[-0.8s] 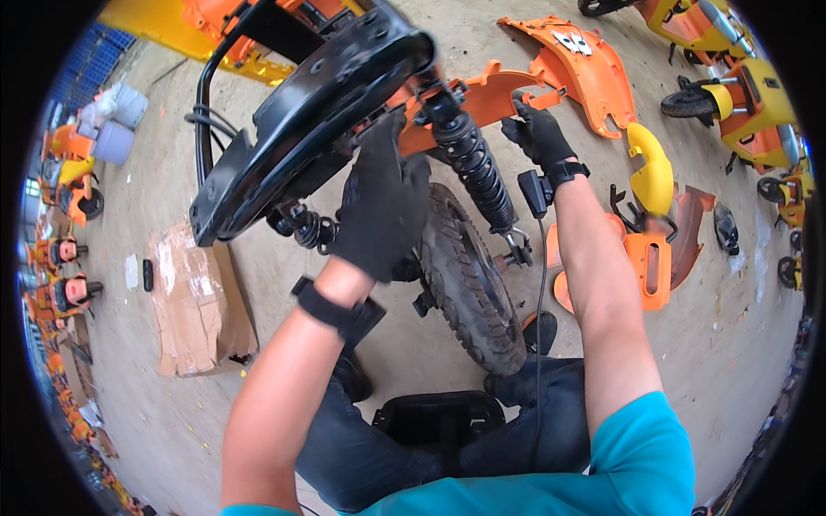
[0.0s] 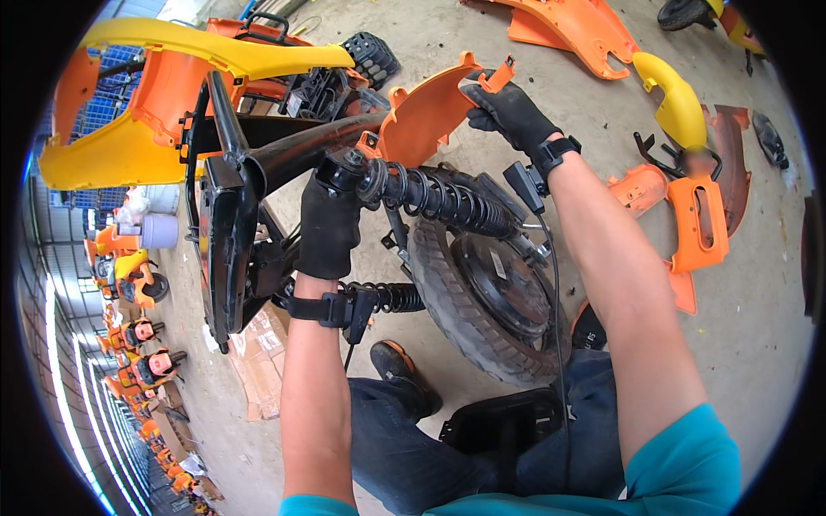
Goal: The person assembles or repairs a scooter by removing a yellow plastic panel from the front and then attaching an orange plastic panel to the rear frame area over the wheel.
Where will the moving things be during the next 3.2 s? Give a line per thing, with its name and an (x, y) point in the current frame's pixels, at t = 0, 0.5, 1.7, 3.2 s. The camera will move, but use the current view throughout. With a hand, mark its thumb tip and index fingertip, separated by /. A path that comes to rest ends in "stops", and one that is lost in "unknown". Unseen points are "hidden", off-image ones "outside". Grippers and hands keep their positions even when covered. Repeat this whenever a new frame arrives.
orange plastic inner fender panel: (423, 116) (420, 116) (403, 140) (375, 170)
left hand: (362, 178)/(364, 157) (359, 183)/(359, 161) (391, 179)/(374, 153) (342, 184)/(327, 164)
right hand: (471, 86)/(466, 82) (470, 86)/(467, 90) (396, 121)/(403, 96) (391, 138)/(376, 117)

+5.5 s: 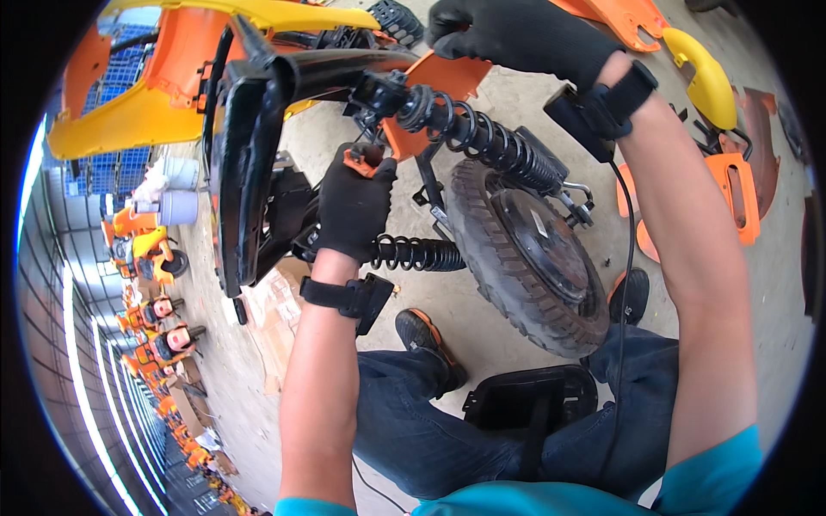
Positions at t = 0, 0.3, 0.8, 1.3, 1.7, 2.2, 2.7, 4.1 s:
orange plastic inner fender panel: (432, 97) (421, 122) (405, 140) (408, 130) (402, 133) (390, 129) (394, 125) (394, 153)
left hand: (391, 161)/(382, 160) (405, 157)/(392, 153) (406, 198)/(368, 187) (414, 205)/(381, 147) (408, 197)/(362, 151) (407, 189)/(365, 163) (416, 200)/(382, 166) (346, 203)/(352, 201)
right hand: (453, 44)/(447, 33) (453, 59)/(454, 52) (433, 68)/(435, 55) (446, 63)/(428, 56) (491, 36)/(483, 27) (460, 55)/(442, 34) (443, 60)/(425, 43) (480, 95)/(452, 83)

